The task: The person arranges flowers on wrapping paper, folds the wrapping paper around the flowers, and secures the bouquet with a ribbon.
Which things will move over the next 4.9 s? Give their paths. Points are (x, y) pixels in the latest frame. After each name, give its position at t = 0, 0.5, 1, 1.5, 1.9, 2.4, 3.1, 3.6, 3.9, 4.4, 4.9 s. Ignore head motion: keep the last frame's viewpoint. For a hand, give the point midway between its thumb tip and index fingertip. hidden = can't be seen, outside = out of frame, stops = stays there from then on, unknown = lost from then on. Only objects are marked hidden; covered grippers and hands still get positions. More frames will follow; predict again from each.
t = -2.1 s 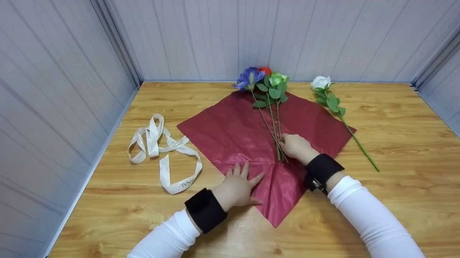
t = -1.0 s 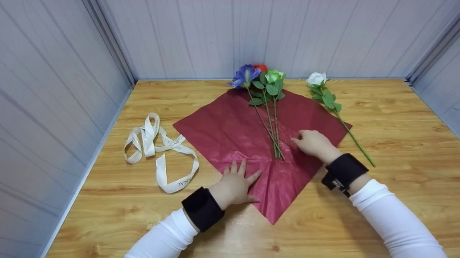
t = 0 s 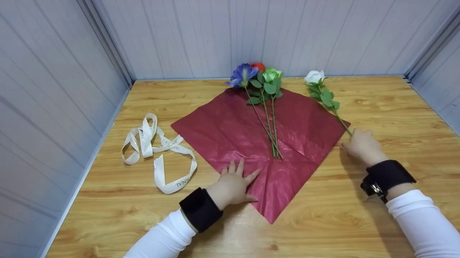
white artificial rose: (330, 106) (330, 107) (332, 103) (334, 100) (319, 83) (292, 70) (267, 98) (264, 101) stops
right hand: (347, 138) (355, 152) unknown

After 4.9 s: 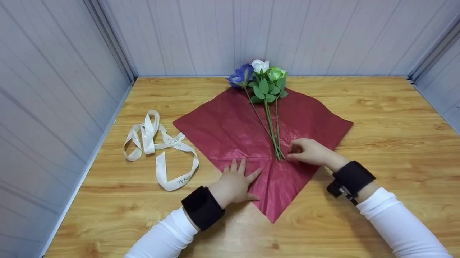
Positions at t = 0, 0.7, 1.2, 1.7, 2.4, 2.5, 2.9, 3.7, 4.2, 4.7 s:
dark red wrapping paper: (262, 138) (262, 138) (262, 138) (263, 133) (263, 130) stops
right hand: (287, 154) (290, 173) (289, 162) (303, 159) (309, 154) (310, 154) (311, 154) (312, 155) (301, 148) (249, 168)

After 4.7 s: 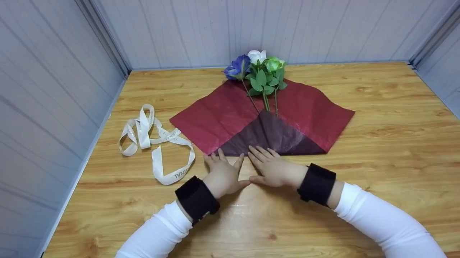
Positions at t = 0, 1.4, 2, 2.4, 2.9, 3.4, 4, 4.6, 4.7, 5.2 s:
dark red wrapping paper: (262, 122) (262, 122) (263, 122) (263, 122) (263, 122) (263, 122) (264, 121) (278, 114) stops
left hand: (245, 166) (237, 166) (229, 163) (244, 167) (245, 167) (223, 150) (232, 142) (252, 119) (255, 124) (254, 125)
right hand: (248, 164) (317, 144) (266, 148) (265, 146) (262, 139) unknown

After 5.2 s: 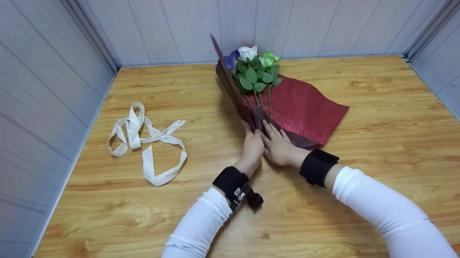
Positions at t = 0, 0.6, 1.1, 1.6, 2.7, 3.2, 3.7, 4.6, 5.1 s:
white artificial rose: (254, 88) (254, 88) (254, 88) (254, 88) (254, 88) (254, 88) (254, 88) (243, 68) (241, 71)
dark red wrapping paper: (272, 110) (265, 113) (274, 109) (276, 105) (276, 107) (277, 107) (275, 109) (274, 123) (273, 126)
bunch of blue, red and green flowers: (254, 82) (254, 82) (254, 82) (254, 82) (254, 82) (254, 82) (254, 82) (246, 75) (245, 78)
left hand: (247, 122) (230, 123) (262, 123) (264, 127) (275, 146) unknown
right hand: (257, 138) (256, 138) (260, 139) (263, 140) (273, 135) (287, 127) (274, 124) (257, 164) (254, 171)

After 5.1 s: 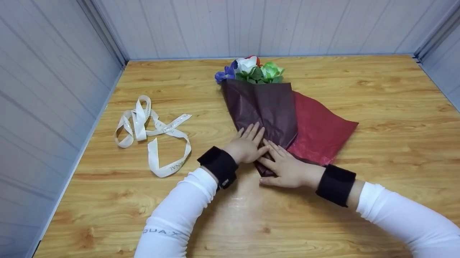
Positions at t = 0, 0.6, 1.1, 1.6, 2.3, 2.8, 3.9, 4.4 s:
white artificial rose: (247, 67) (243, 69) (239, 70) (237, 70) (233, 77) (228, 74) stops
dark red wrapping paper: (277, 123) (275, 126) (276, 126) (275, 127) (275, 135) (274, 136) (271, 128) (272, 128)
bunch of blue, red and green flowers: (250, 74) (247, 75) (245, 76) (244, 76) (241, 82) (236, 79) stops
left hand: (264, 136) (265, 128) (241, 107) (231, 104) (220, 108) unknown
right hand: (256, 167) (255, 174) (255, 174) (254, 176) (257, 188) (256, 186) (254, 171) (266, 162)

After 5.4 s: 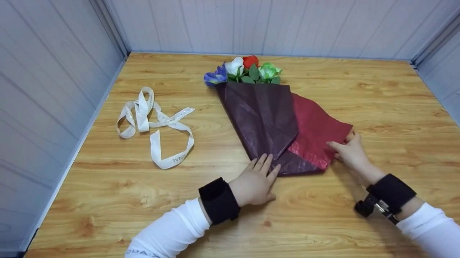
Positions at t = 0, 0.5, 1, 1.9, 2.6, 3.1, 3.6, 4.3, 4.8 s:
dark red wrapping paper: (275, 124) (275, 123) (271, 116) (244, 124) stops
left hand: (276, 179) (275, 179) (272, 186) (274, 193) (273, 185) (274, 190) (271, 184) (272, 182) (268, 183)
right hand: (337, 134) (310, 162) (286, 148) (249, 151) (263, 156) (257, 141) (257, 131) (254, 114) (259, 113)

